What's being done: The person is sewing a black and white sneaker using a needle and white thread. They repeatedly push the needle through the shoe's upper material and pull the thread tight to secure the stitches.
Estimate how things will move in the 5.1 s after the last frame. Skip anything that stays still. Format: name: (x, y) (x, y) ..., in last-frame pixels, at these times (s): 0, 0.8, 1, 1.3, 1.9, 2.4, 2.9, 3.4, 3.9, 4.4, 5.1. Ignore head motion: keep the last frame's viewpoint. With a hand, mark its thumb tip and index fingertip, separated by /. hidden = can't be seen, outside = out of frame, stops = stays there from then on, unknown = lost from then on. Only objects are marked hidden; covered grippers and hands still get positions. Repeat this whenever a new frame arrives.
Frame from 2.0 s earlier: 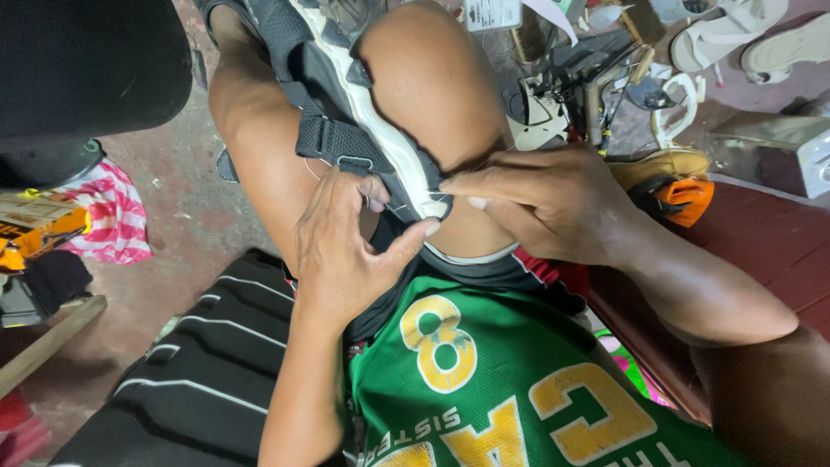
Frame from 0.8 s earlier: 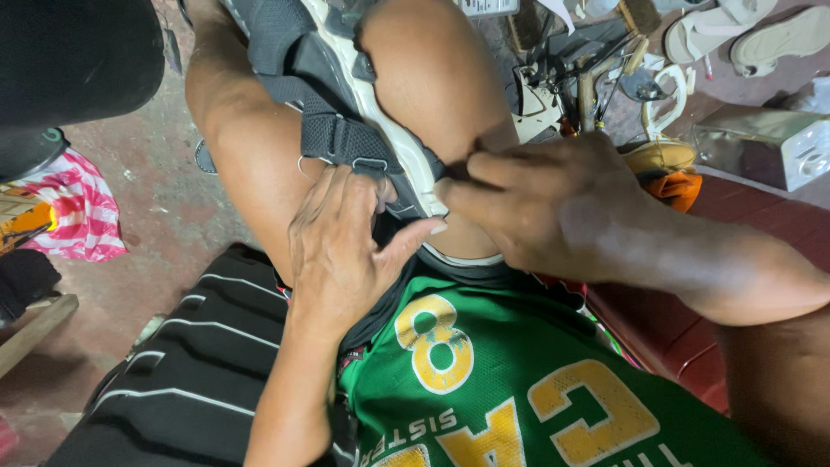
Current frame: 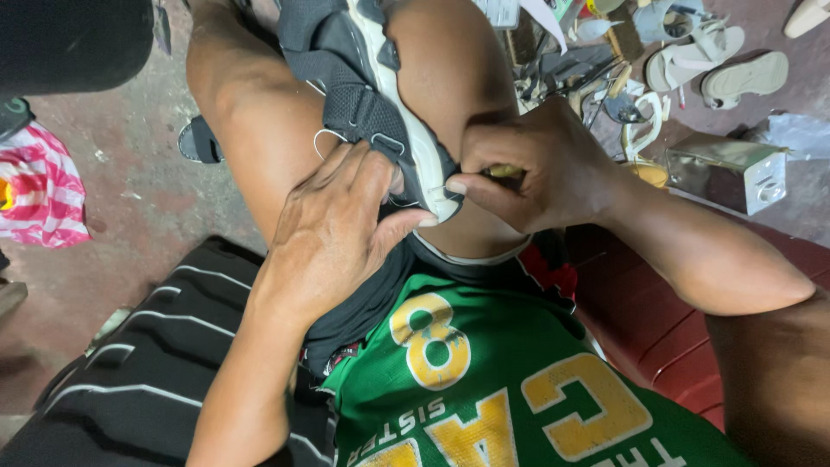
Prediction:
black and white strapped sandal: (370, 91) (360, 78) (366, 75) (361, 73) (368, 88) (370, 93) (365, 95) (365, 96) (373, 78) (378, 69) (384, 85)
wooden-handled sewing awl: (495, 173) (488, 140) (494, 135) (486, 138) (489, 173) (477, 176) (471, 171) (546, 142) (546, 180) (542, 177) (541, 203)
white thread: (322, 140) (341, 203) (268, 187) (234, 203) (386, 203) (396, 187) (401, 190) (468, 165) (472, 176) (463, 174) (471, 203)
left hand: (429, 221)/(383, 188) (314, 215)/(307, 227) (229, 240)/(213, 246) (404, 195)/(384, 177) (355, 190)/(367, 194) (399, 195)/(392, 188) (403, 197)/(385, 184) (433, 210)/(383, 187) (460, 195)/(449, 164) (455, 176)/(448, 151) (408, 226)/(408, 158)
right hand: (452, 189)/(481, 185) (456, 158)/(481, 148) (462, 150)/(488, 144) (451, 153)/(475, 149) (459, 178)/(467, 168) (451, 183)/(462, 171) (443, 193)/(471, 164) (501, 155)/(571, 147) (492, 201)/(545, 175) (490, 197)/(553, 175) (509, 223)/(512, 218)

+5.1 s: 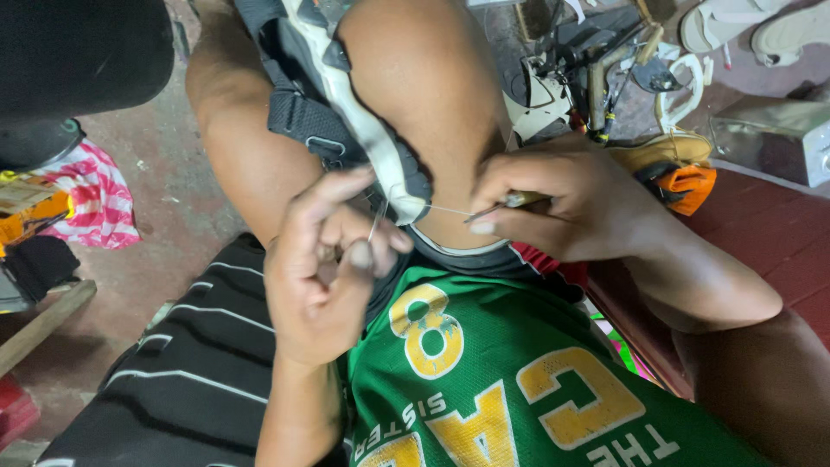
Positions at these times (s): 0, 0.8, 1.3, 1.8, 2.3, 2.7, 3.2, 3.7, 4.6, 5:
black and white strapped sandal: (332, 97) (317, 103) (328, 107) (324, 114) (331, 99) (318, 103) (317, 103) (320, 108) (313, 105) (320, 103)
wooden-handled sewing awl: (512, 201) (488, 189) (473, 181) (434, 183) (431, 181) (419, 179) (419, 176) (442, 165) (404, 152) (501, 123)
white thread: (434, 208) (426, 149) (418, 171) (362, 212) (310, 206) (291, 207) (366, 189) (353, 196) (343, 209) (413, 180)
left hand: (370, 235)/(357, 171) (436, 223)/(329, 131) (353, 230)/(331, 189) (338, 230)/(333, 240) (291, 208)/(264, 233) (271, 223)/(246, 202) (363, 193)/(344, 218) (354, 203)/(339, 196) (383, 209)/(336, 221) (407, 218)/(350, 189)

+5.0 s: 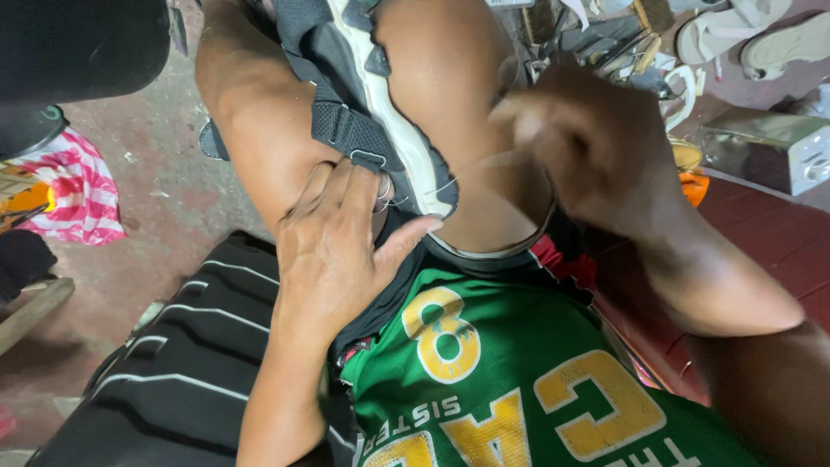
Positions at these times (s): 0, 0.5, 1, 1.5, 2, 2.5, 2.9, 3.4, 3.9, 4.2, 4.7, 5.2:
black and white strapped sandal: (363, 97) (364, 97) (363, 100) (364, 105) (362, 110) (353, 112) (366, 94) (363, 89) (360, 87) (362, 87) (359, 100) (362, 103)
wooden-handled sewing awl: (545, 127) (487, 189) (480, 190) (494, 171) (483, 172) (470, 158) (499, 127) (496, 118) (498, 113) (498, 117) (473, 158) (552, 148)
white thread: (447, 182) (388, 197) (394, 200) (389, 209) (388, 202) (381, 203) (303, 212) (263, 240) (377, 215) (357, 194) (304, 200) (302, 203)
left hand: (437, 220)/(379, 188) (439, 219)/(379, 193) (435, 221)/(383, 172) (424, 224)/(377, 187) (418, 229)/(376, 195) (417, 220)/(364, 192) (221, 233)/(181, 231) (390, 208)/(377, 206) (318, 215)/(349, 235) (401, 201)/(371, 167) (444, 198)/(358, 144) (441, 203)/(353, 146)
right hand: (513, 128)/(503, 133) (488, 188)/(455, 174) (499, 217)/(460, 180) (463, 183)/(478, 168) (437, 183)/(474, 175) (421, 175)/(459, 159) (463, 144)/(493, 139) (458, 139)/(486, 133) (463, 131)/(486, 131) (457, 138)/(481, 137) (441, 183)/(467, 147) (486, 193)/(510, 127)

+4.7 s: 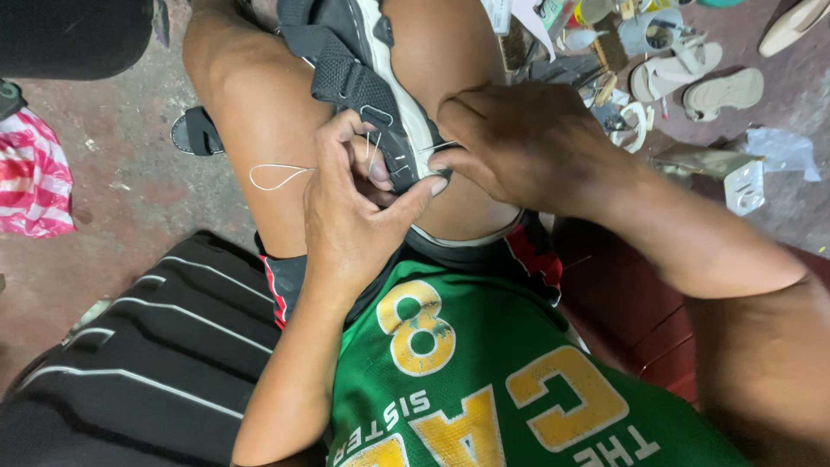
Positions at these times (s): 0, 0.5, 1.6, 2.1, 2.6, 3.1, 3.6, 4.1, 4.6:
wooden-handled sewing awl: (467, 144) (538, 138) (548, 122) (500, 174) (564, 172) (529, 170) (496, 168) (498, 167) (481, 163)
white thread: (305, 173) (302, 175) (466, 147) (408, 166) (484, 169) (402, 182) (387, 194) (398, 180) (294, 134)
left hand: (437, 184)/(361, 124) (433, 190)/(355, 126) (439, 197)/(374, 129) (439, 198)/(376, 132) (438, 198)/(374, 132) (443, 201)/(382, 196) (445, 192)/(367, 190) (449, 194)/(382, 162) (448, 191)/(387, 144)
right hand: (436, 166)/(462, 133) (477, 177)/(501, 119) (532, 143)/(540, 138) (498, 173)/(477, 156) (537, 180)/(528, 175) (574, 130)/(561, 115) (492, 169)/(463, 149) (499, 172)/(464, 152) (477, 165)/(459, 151)

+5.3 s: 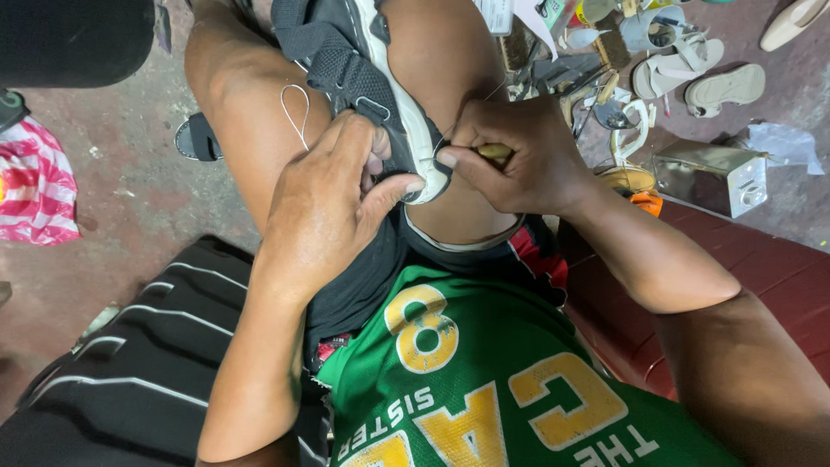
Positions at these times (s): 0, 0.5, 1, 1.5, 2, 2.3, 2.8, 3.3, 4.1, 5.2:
black and white strapped sandal: (363, 75) (363, 77) (363, 71) (362, 57) (361, 63) (361, 71) (363, 65) (363, 75) (363, 75) (353, 66)
wooden-handled sewing awl: (488, 152) (482, 156) (472, 150) (498, 108) (497, 118) (498, 123) (497, 143) (483, 166) (477, 157) (473, 159)
white thread: (297, 117) (302, 118) (299, 115) (311, 177) (295, 145) (298, 142) (313, 149) (374, 192) (384, 171) (438, 159)
left hand: (423, 183)/(375, 156) (410, 181)/(374, 151) (407, 175)/(373, 147) (335, 182)/(302, 182) (414, 169)/(395, 150) (422, 170)/(401, 150) (402, 181)/(385, 174) (362, 195)/(356, 178) (377, 181)/(379, 159) (398, 181)/(384, 175)
right hand: (443, 155)/(470, 153) (435, 158)/(467, 156) (426, 149)/(463, 143) (470, 112)/(485, 116) (461, 120)/(478, 127) (463, 128)/(480, 134) (456, 148)/(471, 146) (455, 171)/(465, 159) (454, 164)/(460, 155) (440, 182)/(476, 151)

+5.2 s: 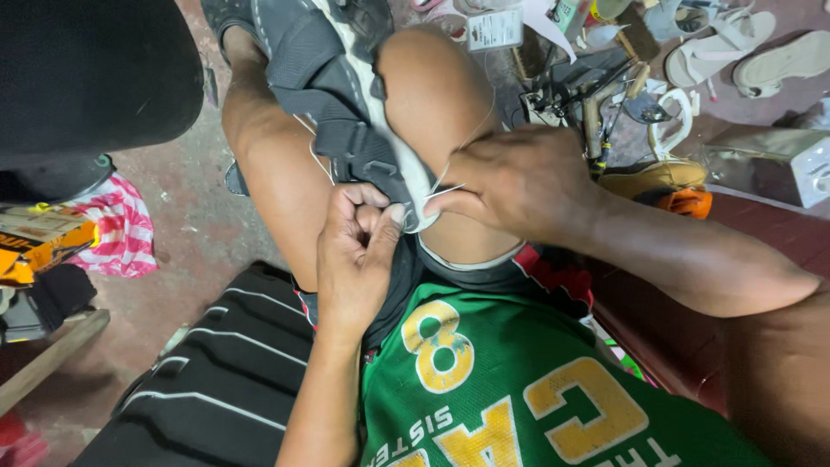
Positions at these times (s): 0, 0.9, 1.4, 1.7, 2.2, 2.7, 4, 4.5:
black and white strapped sandal: (348, 110) (344, 104) (339, 96) (353, 103) (348, 107) (354, 112) (353, 119) (350, 119)
wooden-handled sewing awl: (467, 187) (514, 191) (498, 185) (519, 194) (502, 202) outside (461, 188) (434, 202)
white thread: (434, 188) (452, 180) (446, 183) (441, 180) (440, 221) (483, 139) (393, 211) (299, 236)
left hand: (399, 211)/(385, 207) (434, 201)/(427, 195) (445, 217)/(434, 197) (412, 212)/(407, 196) (442, 227)/(406, 154) (467, 238)/(386, 161) (378, 221)/(368, 218) (222, 232)/(211, 287)
right hand: (436, 211)/(470, 179) (469, 209)/(515, 187) (461, 210)/(511, 189) (460, 243)/(484, 189) (467, 225)/(468, 211) (592, 77)/(597, 28) (415, 228)/(417, 171) (398, 224)/(405, 174)

